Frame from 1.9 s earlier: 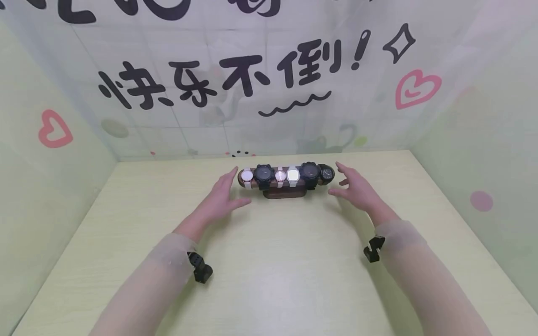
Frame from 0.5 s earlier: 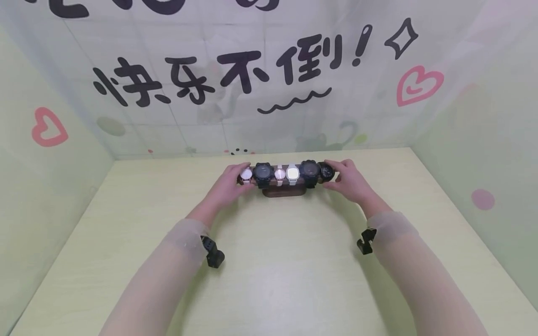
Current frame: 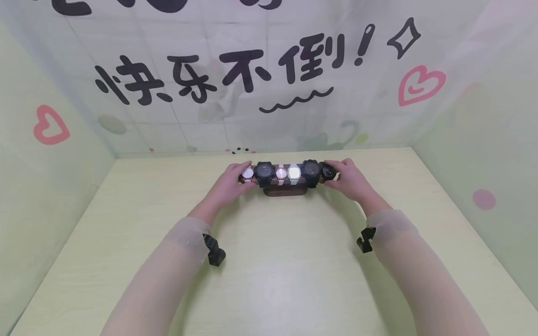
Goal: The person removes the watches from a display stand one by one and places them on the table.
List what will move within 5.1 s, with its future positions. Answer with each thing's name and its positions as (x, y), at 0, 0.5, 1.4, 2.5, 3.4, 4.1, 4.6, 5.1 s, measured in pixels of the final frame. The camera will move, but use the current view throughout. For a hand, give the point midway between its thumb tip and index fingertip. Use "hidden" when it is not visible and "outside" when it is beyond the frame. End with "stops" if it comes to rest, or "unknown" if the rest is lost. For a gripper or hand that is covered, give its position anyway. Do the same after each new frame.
black watch with slim strap: (329, 172) (332, 173) (339, 181) (330, 198) (326, 207) (326, 212) stops
right hand: (313, 173) (317, 173) (325, 181) (317, 196) (316, 205) (320, 210) stops

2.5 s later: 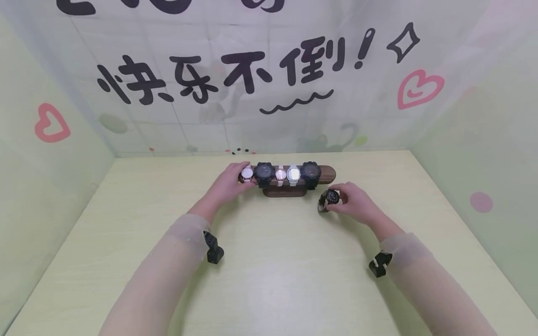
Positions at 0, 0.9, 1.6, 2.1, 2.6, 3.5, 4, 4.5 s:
black watch with slim strap: (330, 200) (325, 208) (325, 213) stops
right hand: (316, 198) (316, 206) (319, 211) (320, 214) (320, 215) (322, 204) (321, 192) (320, 184)

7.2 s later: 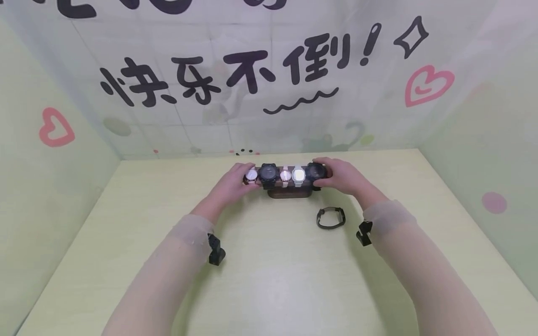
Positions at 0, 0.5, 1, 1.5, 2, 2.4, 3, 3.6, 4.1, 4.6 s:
chunky black sports watch: (315, 174) (323, 173) (330, 173) (330, 173) (335, 174) (339, 175) (346, 178) (350, 185) (344, 193) (326, 201)
right hand: (301, 172) (309, 172) (316, 172) (313, 173) (318, 174) (322, 175) (329, 177) (334, 184) (329, 190) (315, 198)

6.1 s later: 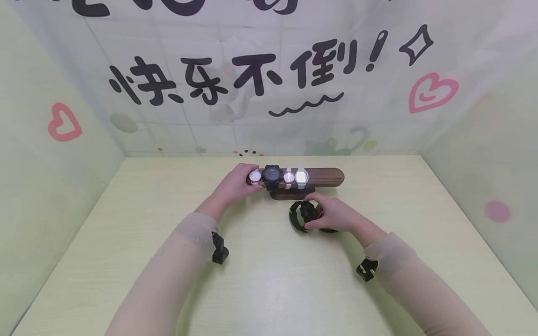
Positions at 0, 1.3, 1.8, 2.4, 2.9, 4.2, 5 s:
right hand: (292, 212) (293, 215) (296, 205) (299, 197) (298, 191) (292, 179) (287, 179)

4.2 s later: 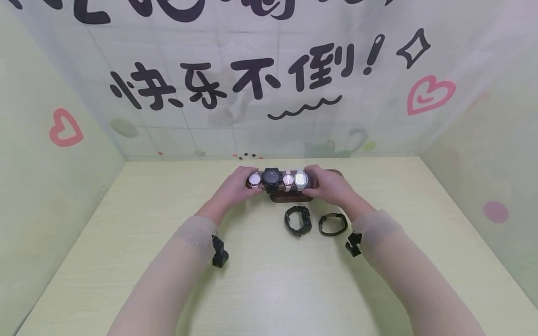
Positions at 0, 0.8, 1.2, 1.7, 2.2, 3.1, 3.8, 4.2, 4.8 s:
white square digital watch: (301, 180) (301, 180) (306, 180) (313, 180) (325, 180) (337, 180) (338, 180) (341, 180) (348, 187)
right hand: (291, 181) (287, 181) (291, 181) (298, 181) (309, 181) (321, 181) (322, 180) (326, 180) (332, 187)

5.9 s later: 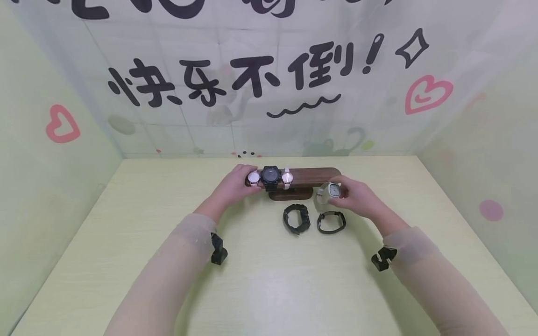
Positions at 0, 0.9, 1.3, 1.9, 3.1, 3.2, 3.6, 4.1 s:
white square digital watch: (329, 194) (304, 192) (292, 199) (279, 212) (263, 222) (262, 223) (260, 226) (259, 228)
right hand: (316, 192) (292, 192) (281, 197) (269, 207) (257, 219) (257, 220) (258, 224) (260, 227)

